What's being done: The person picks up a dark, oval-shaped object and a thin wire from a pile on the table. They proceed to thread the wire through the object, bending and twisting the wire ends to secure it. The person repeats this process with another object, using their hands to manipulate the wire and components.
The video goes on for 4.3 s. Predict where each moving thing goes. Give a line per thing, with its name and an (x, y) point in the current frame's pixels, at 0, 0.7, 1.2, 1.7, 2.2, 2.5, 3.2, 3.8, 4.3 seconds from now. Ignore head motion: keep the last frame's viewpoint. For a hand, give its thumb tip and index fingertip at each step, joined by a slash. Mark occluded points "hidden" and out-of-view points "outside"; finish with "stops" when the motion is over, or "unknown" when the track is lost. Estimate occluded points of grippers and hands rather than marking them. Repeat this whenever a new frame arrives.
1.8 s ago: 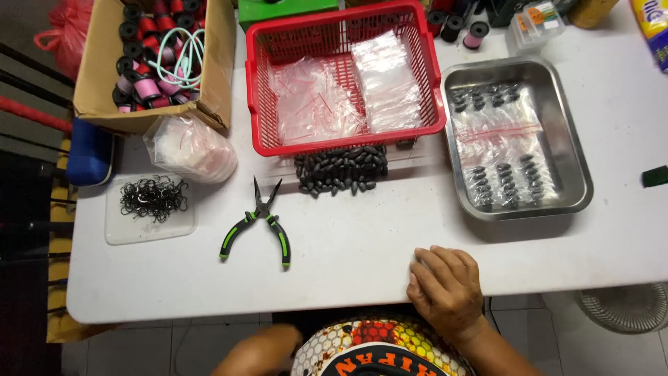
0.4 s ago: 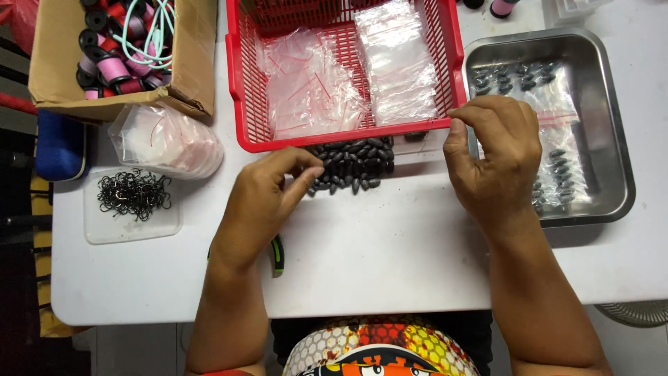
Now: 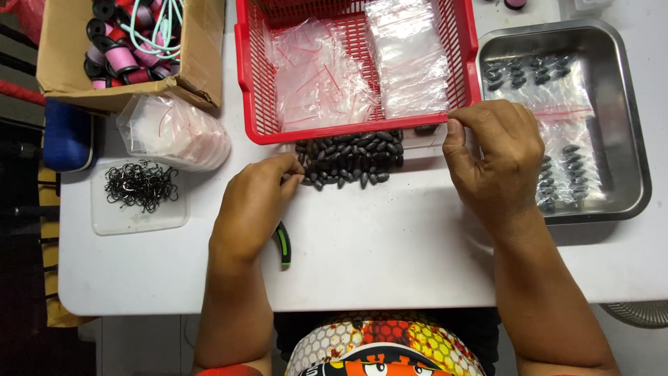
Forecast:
dark oval fishing sinker: (307, 182) (307, 183) (301, 179) (337, 177) (347, 172) (350, 171) (359, 173) stops
left hand: (295, 182)/(299, 176) (303, 190)/(301, 183) (300, 187)/(300, 177) (337, 181)/(339, 168) (346, 176)/(342, 160) (350, 178)/(347, 164) (358, 179)/(357, 166) (363, 174)/(358, 169) (365, 175)/(358, 171)
right hand: (455, 120)/(453, 115) (452, 123)/(449, 121) (447, 126)/(444, 124) (431, 132)/(429, 133) (457, 121)/(453, 122) (463, 120)/(459, 119) (461, 121)/(456, 122) (452, 124)/(448, 124) (462, 117)/(469, 104)

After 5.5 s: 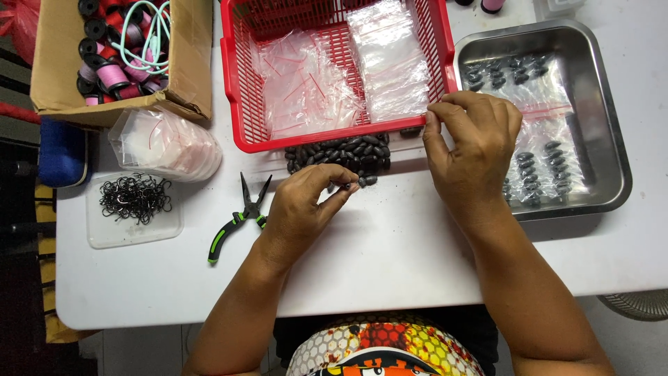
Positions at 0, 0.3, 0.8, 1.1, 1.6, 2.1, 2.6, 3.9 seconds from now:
dark oval fishing sinker: (355, 183) (354, 182) (356, 179) (357, 179) (348, 177) (337, 170) (340, 166) (343, 197)
thin wire: hidden hidden hidden hidden hidden (404, 135) (405, 135) (385, 138)
left hand: (356, 184)/(351, 180) (356, 184)/(351, 178) (358, 184)/(359, 180) (356, 184)/(360, 174) (350, 177)/(351, 164) (338, 172)/(337, 159) (343, 168)/(340, 157) (351, 205)/(349, 189)
right hand: (431, 112)/(432, 113) (448, 114)/(442, 112) (435, 131)/(428, 124) (440, 132)/(430, 122) (434, 132)/(421, 123) (417, 140)/(408, 129) (423, 148)/(411, 139) (397, 152)/(386, 146)

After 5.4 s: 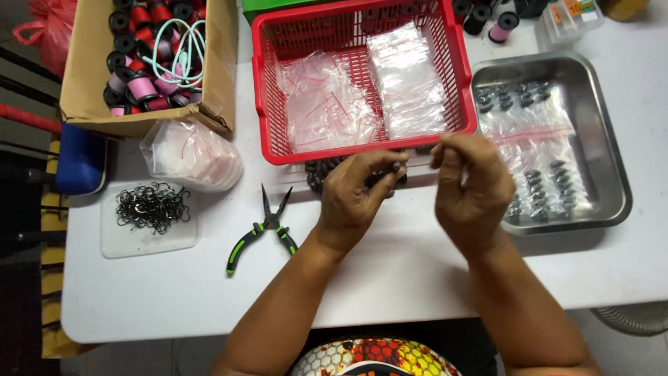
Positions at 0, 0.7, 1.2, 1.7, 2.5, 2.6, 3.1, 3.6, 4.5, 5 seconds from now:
dark oval fishing sinker: (398, 166) (389, 171) (383, 165) (376, 158) (417, 128) (410, 126) (406, 131) (405, 133) (407, 136) (410, 138)
thin wire: (426, 148) (415, 154) (423, 162) (447, 163) (480, 140) (486, 136) (465, 144) (455, 143) (431, 135) (430, 134)
left hand: (406, 169)/(404, 157) (395, 173)/(389, 164) (389, 168)/(380, 161) (381, 162)/(378, 150) (420, 134)/(421, 123) (414, 135)/(414, 120) (408, 136)/(407, 125) (403, 139)/(404, 129) (413, 146)/(409, 132) (414, 146)/(408, 134)
right hand: (455, 145)/(442, 137) (434, 160)/(422, 155) (440, 170)/(430, 163) (471, 158)/(457, 151) (523, 134)/(518, 118) (509, 149)/(502, 133) (496, 157)/(481, 144) (483, 161)/(469, 145) (455, 143)/(441, 136) (450, 139)/(435, 133)

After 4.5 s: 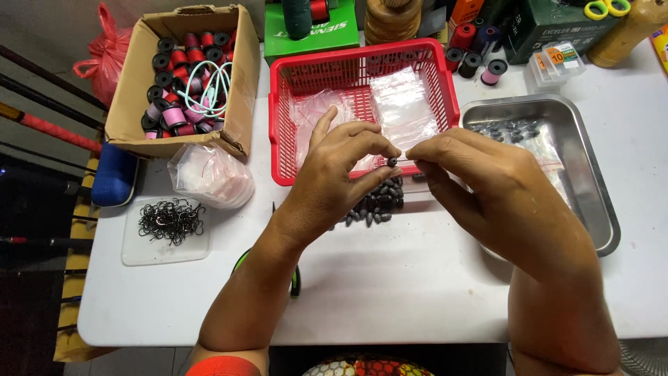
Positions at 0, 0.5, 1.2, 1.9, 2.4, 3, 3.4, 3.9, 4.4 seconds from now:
dark oval fishing sinker: (391, 162) (394, 164) (397, 170) (400, 201) (398, 201) (399, 202) (393, 199) (400, 204) (393, 199)
thin wire: (404, 160) (405, 160) (412, 171) (404, 197) (403, 204) (405, 207) (403, 217) (404, 207) (401, 218)
left hand: (397, 170)/(393, 158) (397, 170)/(391, 160) (403, 181)/(400, 165) (398, 204)/(402, 199) (397, 205)/(401, 199) (398, 207)/(402, 200) (392, 200)/(397, 194) (398, 207)/(404, 201) (392, 199)/(398, 192)
right hand: (424, 167)/(412, 161) (421, 164)/(408, 159) (423, 143)/(418, 150) (414, 163)/(408, 180) (411, 165)/(405, 182) (407, 167)/(403, 183) (394, 179)/(394, 193) (415, 166)/(407, 185) (396, 177)/(396, 197)

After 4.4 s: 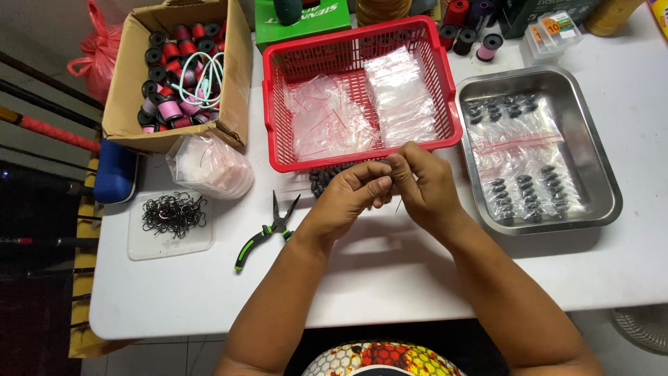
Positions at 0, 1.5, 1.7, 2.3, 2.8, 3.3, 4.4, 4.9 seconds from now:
right hand: (392, 155)/(394, 176) (391, 156)/(390, 179) (412, 144)/(406, 171) (411, 143)/(404, 174) (390, 157)/(391, 183) (399, 154)/(399, 182) (411, 144)/(405, 178) (391, 158)/(394, 186)

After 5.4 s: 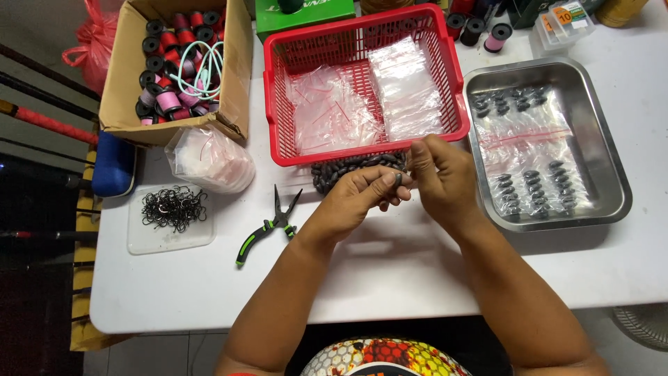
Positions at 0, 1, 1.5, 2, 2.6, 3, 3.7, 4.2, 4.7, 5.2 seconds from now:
thin wire: (405, 183) (401, 189) (404, 197) (404, 195) (404, 196) (404, 196) (405, 195) (403, 197) stops
left hand: (393, 173)/(409, 180) (391, 174)/(407, 178) (394, 176)/(405, 170) stops
right hand: (418, 140)/(411, 171) (406, 146)/(403, 176) (395, 152)/(397, 179) (399, 152)/(404, 178) (398, 152)/(403, 178) (397, 152)/(402, 178) (406, 148)/(407, 176) (396, 153)/(401, 179) (401, 148)/(404, 176) (397, 153)/(401, 178)

